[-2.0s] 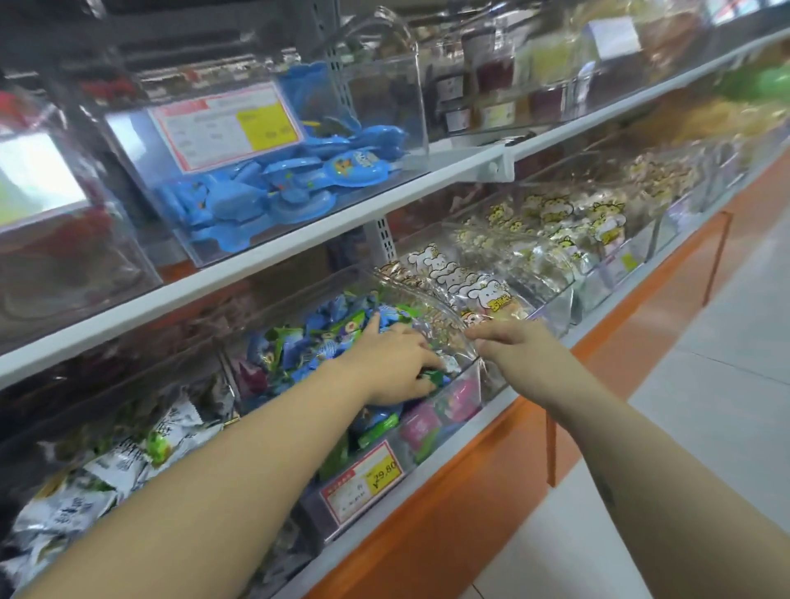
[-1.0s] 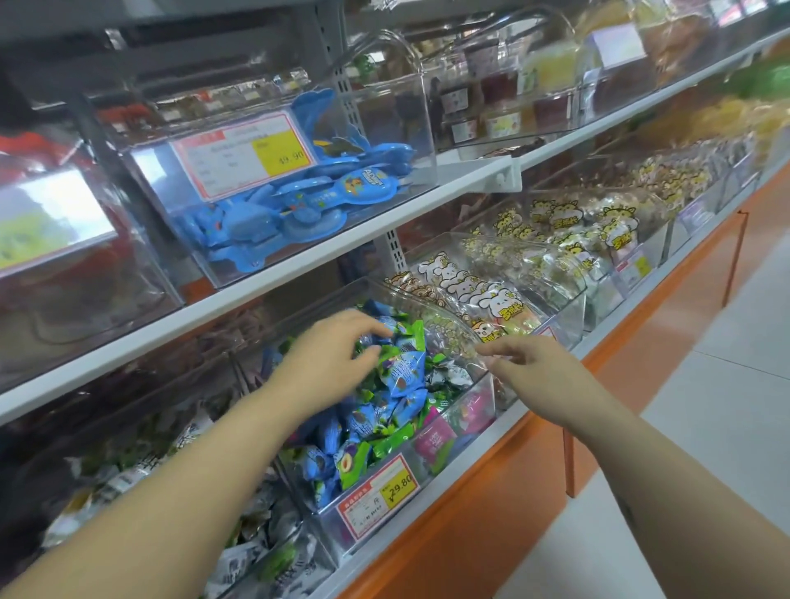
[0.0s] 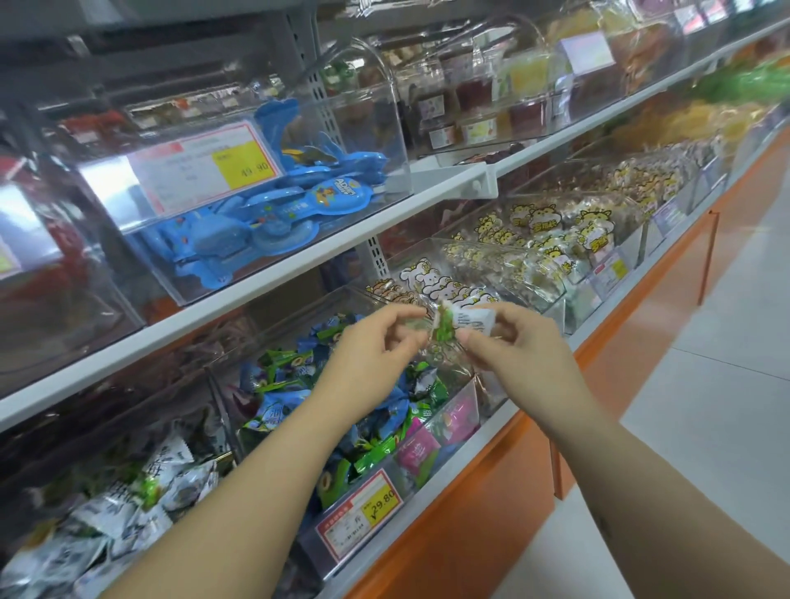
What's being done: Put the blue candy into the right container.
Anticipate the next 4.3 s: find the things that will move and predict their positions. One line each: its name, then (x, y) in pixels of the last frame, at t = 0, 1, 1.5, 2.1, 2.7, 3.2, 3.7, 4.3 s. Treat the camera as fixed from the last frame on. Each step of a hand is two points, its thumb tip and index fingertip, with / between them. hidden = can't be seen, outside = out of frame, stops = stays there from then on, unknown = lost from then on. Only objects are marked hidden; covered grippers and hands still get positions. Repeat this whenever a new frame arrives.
white and green candy: (462, 321) (484, 312) (397, 367) (64, 489) hidden hidden hidden hidden
white and green candy: hidden hidden (368, 387) (35, 519) hidden hidden hidden hidden
left hand: (425, 332)/(433, 314) (425, 349)/(419, 367) (365, 344)/(378, 356) (79, 481)/(59, 455) (250, 438)/(262, 405) (397, 370)/(403, 342) (381, 437)/(379, 421) (360, 368)/(370, 362)
right hand: (456, 327)/(455, 317) (483, 309)/(485, 303) (382, 377)/(388, 386) (264, 439)/(263, 433) (379, 370)/(375, 368) (454, 356)/(444, 336) (449, 360)/(440, 343) (443, 360)/(437, 345)

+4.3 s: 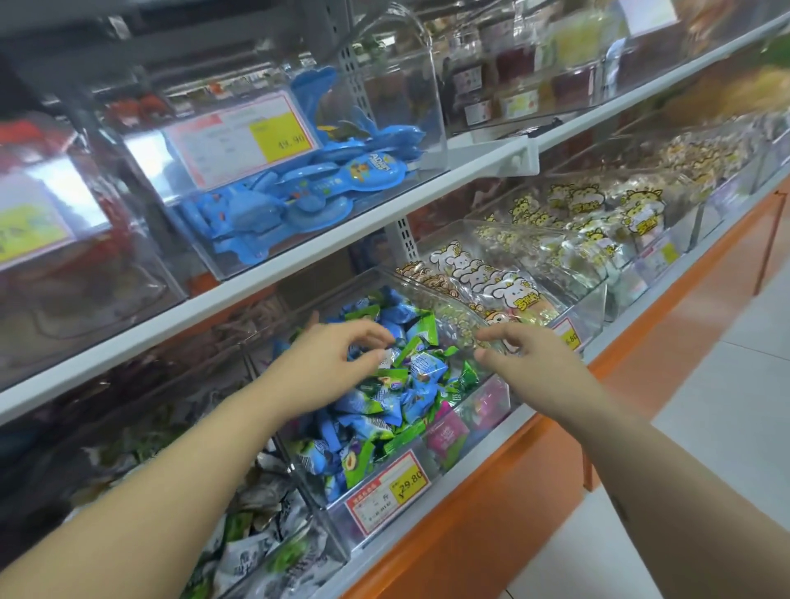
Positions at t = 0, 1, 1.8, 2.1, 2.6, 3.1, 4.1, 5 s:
white and green candy: (374, 354) (230, 375) hidden hidden hidden hidden hidden hidden
dark green candy: hidden (375, 367) (375, 367) (375, 367) (371, 367) (367, 368) outside hidden
left hand: (391, 349)/(401, 343) (235, 351)/(229, 342) (130, 461)/(129, 418) (310, 395)/(324, 370) (396, 373)/(387, 321) (379, 388)/(367, 354) outside outside
right hand: (476, 343)/(469, 328) (386, 380)/(381, 363) (353, 441)/(349, 378) (374, 409)/(380, 350) (442, 368)/(431, 342) (420, 370)/(412, 347) outside outside

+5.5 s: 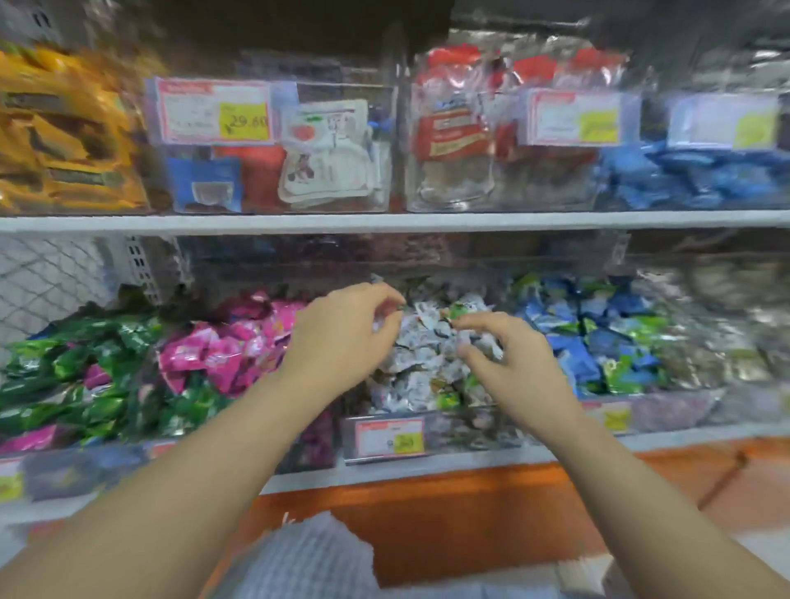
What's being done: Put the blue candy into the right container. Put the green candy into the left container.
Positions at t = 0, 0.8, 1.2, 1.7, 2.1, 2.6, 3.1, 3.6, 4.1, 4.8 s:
dark green candy: hidden hidden hidden hidden hidden hidden (593, 381) (583, 383) (581, 327) (540, 297)
blue candy: hidden hidden hidden hidden (576, 376) (589, 369) (603, 321) (616, 308) hidden hidden
left hand: (398, 311)/(404, 301) (542, 327)/(544, 322) (542, 327)/(546, 322) (541, 329)/(543, 320) (539, 328)/(543, 319) (542, 327)/(545, 320) (543, 327)/(546, 321) (542, 326)/(545, 320) (566, 332)/(571, 303) (543, 311)/(544, 284)
right hand: (454, 341)/(445, 321) (574, 352)/(560, 330) (612, 315)/(602, 299) (586, 357)/(563, 347) (621, 349)/(599, 330) (581, 349)/(582, 355) (610, 317)/(610, 316) (581, 395)/(558, 373) (578, 332)/(570, 320) (563, 364)/(540, 334)

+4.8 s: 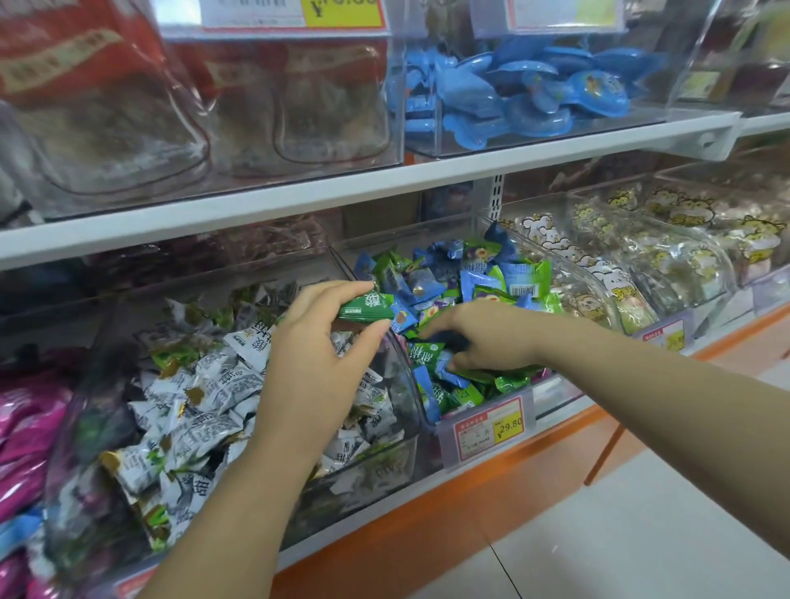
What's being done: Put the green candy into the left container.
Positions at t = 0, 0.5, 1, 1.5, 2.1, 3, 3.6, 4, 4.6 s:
dark green candy: (367, 308) (360, 307) (349, 298) (324, 300) (184, 341) hidden hidden hidden hidden
bright green candy: (426, 354) (442, 354) (390, 297) (369, 301) (265, 339) hidden hidden hidden hidden
pink candy: hidden (405, 344) (405, 344) (409, 348) (350, 332) hidden hidden hidden hidden
left hand: (386, 317)/(381, 279) (380, 315)/(377, 274) (391, 314)/(376, 270) (364, 309)/(354, 275) (260, 347)/(242, 295) outside outside outside/(5, 377) (371, 336)/(378, 318)
right hand: (442, 362)/(413, 328) (436, 353)/(426, 327) (386, 319)/(383, 278) (398, 366)/(386, 349) (335, 343)/(326, 312) outside outside (31, 432)/(68, 412) (442, 343)/(434, 345)

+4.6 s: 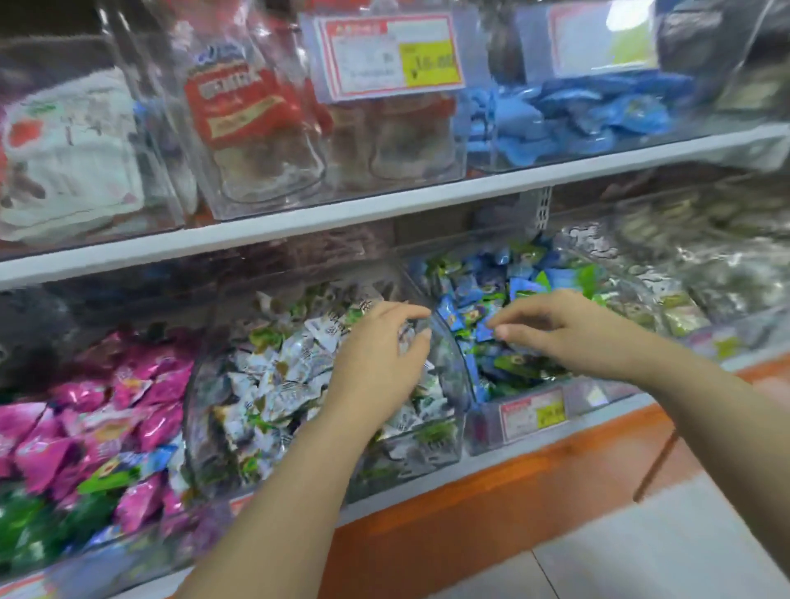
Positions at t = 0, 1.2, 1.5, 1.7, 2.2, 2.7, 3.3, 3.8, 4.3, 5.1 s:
bright green candy: hidden hidden hidden (483, 377) (541, 291) (618, 367) (599, 350) (605, 340) (472, 325) outside
bright green candy: hidden hidden hidden hidden hidden hidden (549, 361) (583, 306) (462, 304) outside
left hand: (428, 324)/(434, 310) (458, 333)/(470, 322) (458, 332)/(471, 323) (460, 332)/(472, 321) (474, 332)/(483, 317) (557, 359)/(547, 366) (542, 339)/(543, 349) (574, 303)/(575, 312) (489, 326)/(487, 291) (7, 403)/outside
right hand: (490, 332)/(483, 334) (462, 390)/(492, 389) (462, 390)/(498, 384) (469, 396)/(483, 377) (530, 301)/(544, 298) (613, 374)/(612, 372) (590, 353)/(584, 307) (592, 354)/(586, 285) (462, 338)/(462, 286) (181, 432)/(167, 391)

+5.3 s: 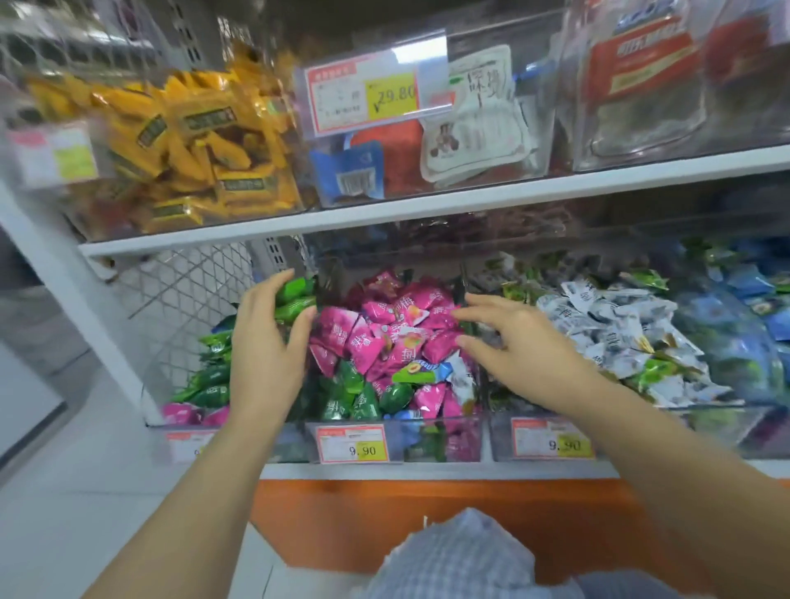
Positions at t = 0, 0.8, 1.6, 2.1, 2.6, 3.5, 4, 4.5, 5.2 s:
left hand: (308, 305)/(292, 268) (290, 339)/(287, 312) outside outside outside outside outside outside outside
right hand: (452, 333)/(442, 304) (432, 341)/(430, 317) outside outside outside outside outside outside outside

